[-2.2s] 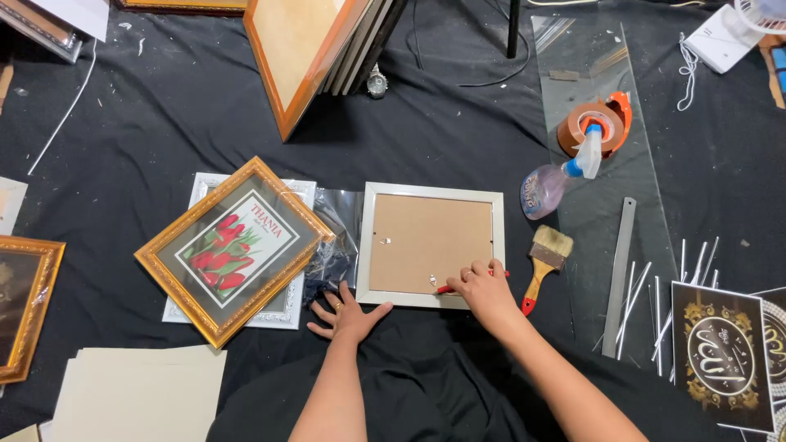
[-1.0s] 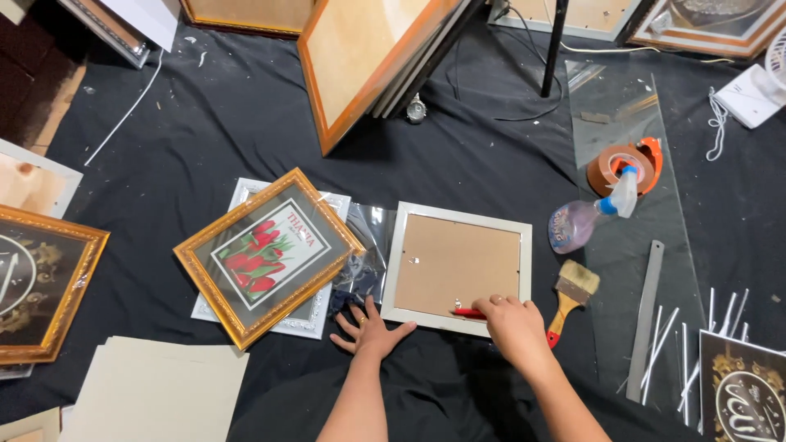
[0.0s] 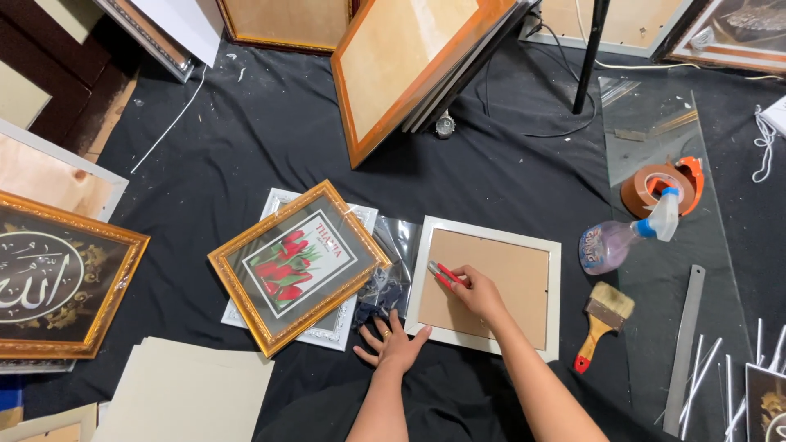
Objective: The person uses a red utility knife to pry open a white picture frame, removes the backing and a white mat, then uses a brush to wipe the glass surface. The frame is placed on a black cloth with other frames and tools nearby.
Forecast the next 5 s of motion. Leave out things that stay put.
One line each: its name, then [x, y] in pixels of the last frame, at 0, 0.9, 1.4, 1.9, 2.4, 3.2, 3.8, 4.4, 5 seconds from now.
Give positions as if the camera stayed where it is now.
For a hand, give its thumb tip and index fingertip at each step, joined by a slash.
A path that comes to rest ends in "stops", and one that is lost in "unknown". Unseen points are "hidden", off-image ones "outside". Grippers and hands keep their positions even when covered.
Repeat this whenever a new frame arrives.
red utility knife: [450, 277] [431, 265] [437, 263] [443, 260] [494, 264] [493, 261] [492, 256] [491, 251] [516, 239]
right hand: [454, 284]/[451, 277] [430, 269]/[432, 275] [397, 256]/[419, 275] [438, 257]/[452, 277] [486, 279]/[495, 257] [494, 268]/[492, 250] [492, 265]/[491, 249] [494, 264]/[489, 248] [519, 239]/[517, 246]

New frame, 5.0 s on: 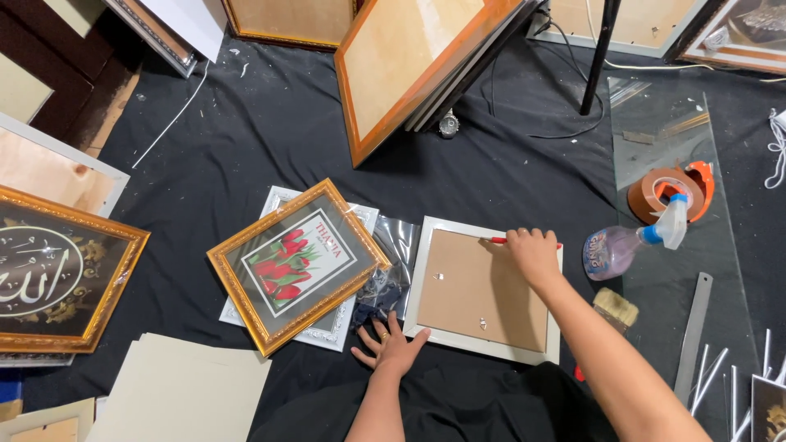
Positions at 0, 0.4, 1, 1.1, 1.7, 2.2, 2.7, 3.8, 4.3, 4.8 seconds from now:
red utility knife: [518, 242] [510, 230] [524, 283] [527, 303] [530, 317] [530, 317] [520, 309] [565, 314] [578, 316] [579, 328]
right hand: [522, 242]/[519, 249] [517, 231]/[515, 238] [522, 294]/[527, 272] [522, 314]/[530, 289] [522, 318]/[547, 300] [524, 317]/[547, 300] [519, 300]/[543, 299] [569, 301]/[560, 309] [583, 305]/[567, 310] [575, 342]/[589, 319]

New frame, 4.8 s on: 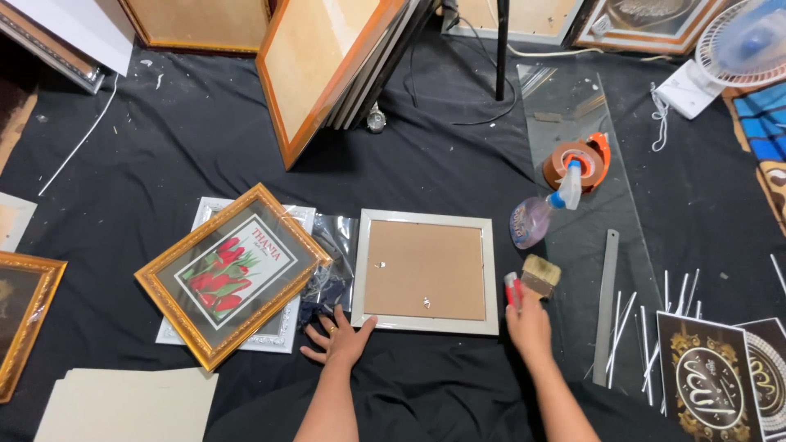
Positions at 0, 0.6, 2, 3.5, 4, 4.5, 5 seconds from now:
red utility knife: [513, 293] [504, 310] [518, 337] [509, 337] [509, 334] [514, 347] [512, 347]
left hand: [375, 316]/[338, 309] [375, 319]/[336, 307] [349, 328]/[330, 322] [356, 321]/[345, 318] [354, 321]/[342, 316] [406, 326]/[404, 303] [437, 316]/[443, 296]
right hand: [511, 306]/[521, 284] [502, 324]/[512, 305] [504, 350]/[528, 340] [502, 338]/[500, 348] [504, 333]/[504, 342] [512, 331]/[504, 347] [508, 330]/[500, 348]

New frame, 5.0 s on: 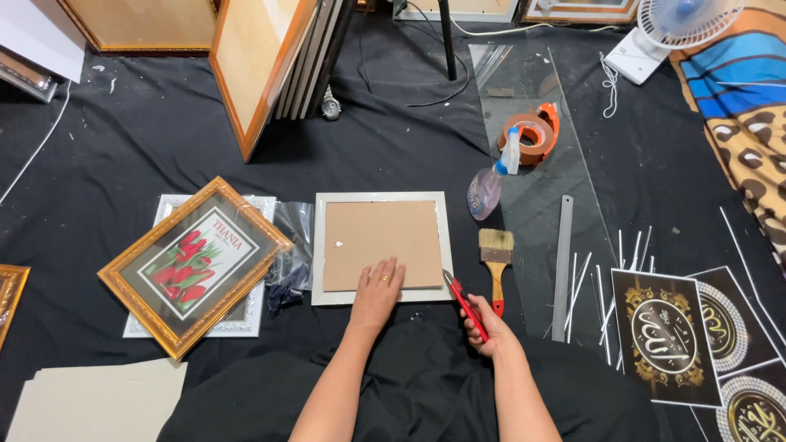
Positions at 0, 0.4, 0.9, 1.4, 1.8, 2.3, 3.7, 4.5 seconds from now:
red utility knife: [465, 307] [471, 295] [471, 285] stops
left hand: [399, 287]/[401, 266] [405, 286]/[417, 278] [417, 291]/[428, 283] [360, 291]/[335, 260] [359, 303]/[309, 274] [374, 346]/[381, 310] [396, 376]/[410, 356] [376, 330]/[383, 302]
right hand: [467, 294]/[460, 313] [476, 287]/[467, 303] [449, 281]/[447, 283] [430, 273]/[437, 286] [437, 270]/[439, 276] [408, 291]/[404, 281] [398, 341]/[379, 334] [374, 276]/[369, 284]

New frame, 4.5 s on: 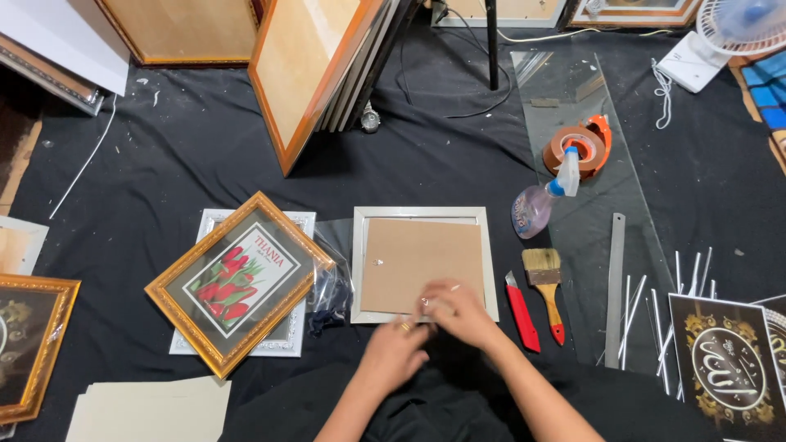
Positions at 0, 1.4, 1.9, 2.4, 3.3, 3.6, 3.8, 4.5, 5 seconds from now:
left hand: [423, 357]/[431, 330] [456, 400]/[479, 365] [385, 324]/[361, 296] [403, 338]/[407, 308] [461, 401]/[489, 390] [458, 410]/[483, 403] [452, 422]/[487, 409] [375, 314]/[366, 292] [374, 317]/[357, 293]
right hand: [426, 305]/[419, 312] [447, 357]/[431, 361] [485, 301]/[485, 288] [466, 296]/[467, 276] [462, 385]/[443, 379] [460, 383]/[440, 382] [461, 380]/[440, 378] [489, 280]/[495, 270] [480, 290]/[485, 288]

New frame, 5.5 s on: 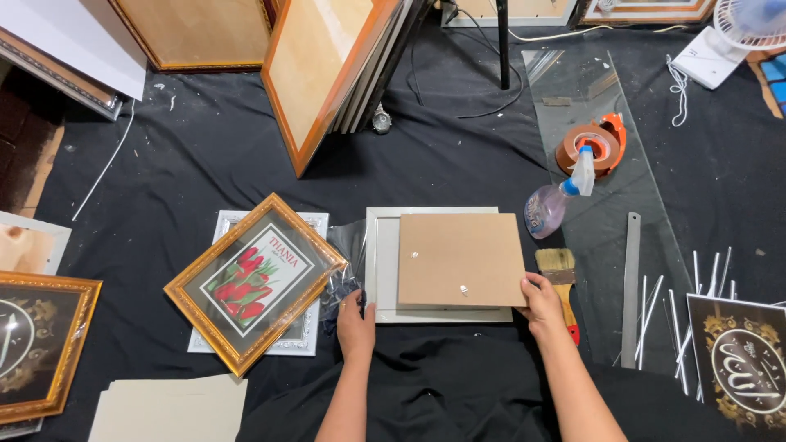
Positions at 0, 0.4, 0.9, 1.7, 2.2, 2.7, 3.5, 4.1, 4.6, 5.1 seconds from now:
brown backing board: [461, 259] [433, 223] [426, 199] [437, 204] [437, 204] [437, 204] [432, 194] stops
left hand: [371, 305]/[359, 294] [368, 300]/[361, 290] [396, 318]/[423, 300] [477, 441]/[515, 433] outside/[519, 422] [484, 388]/[479, 344] [380, 309]/[362, 288] [451, 376]/[472, 367] unknown
right hand: [525, 278]/[528, 274] [494, 234]/[499, 232] [482, 228]/[490, 212] [483, 404]/[466, 393] outside/[484, 434] [470, 375]/[469, 385] [475, 230]/[479, 214] [445, 354]/[436, 346] [484, 417]/[458, 413] [501, 415]/[482, 412]

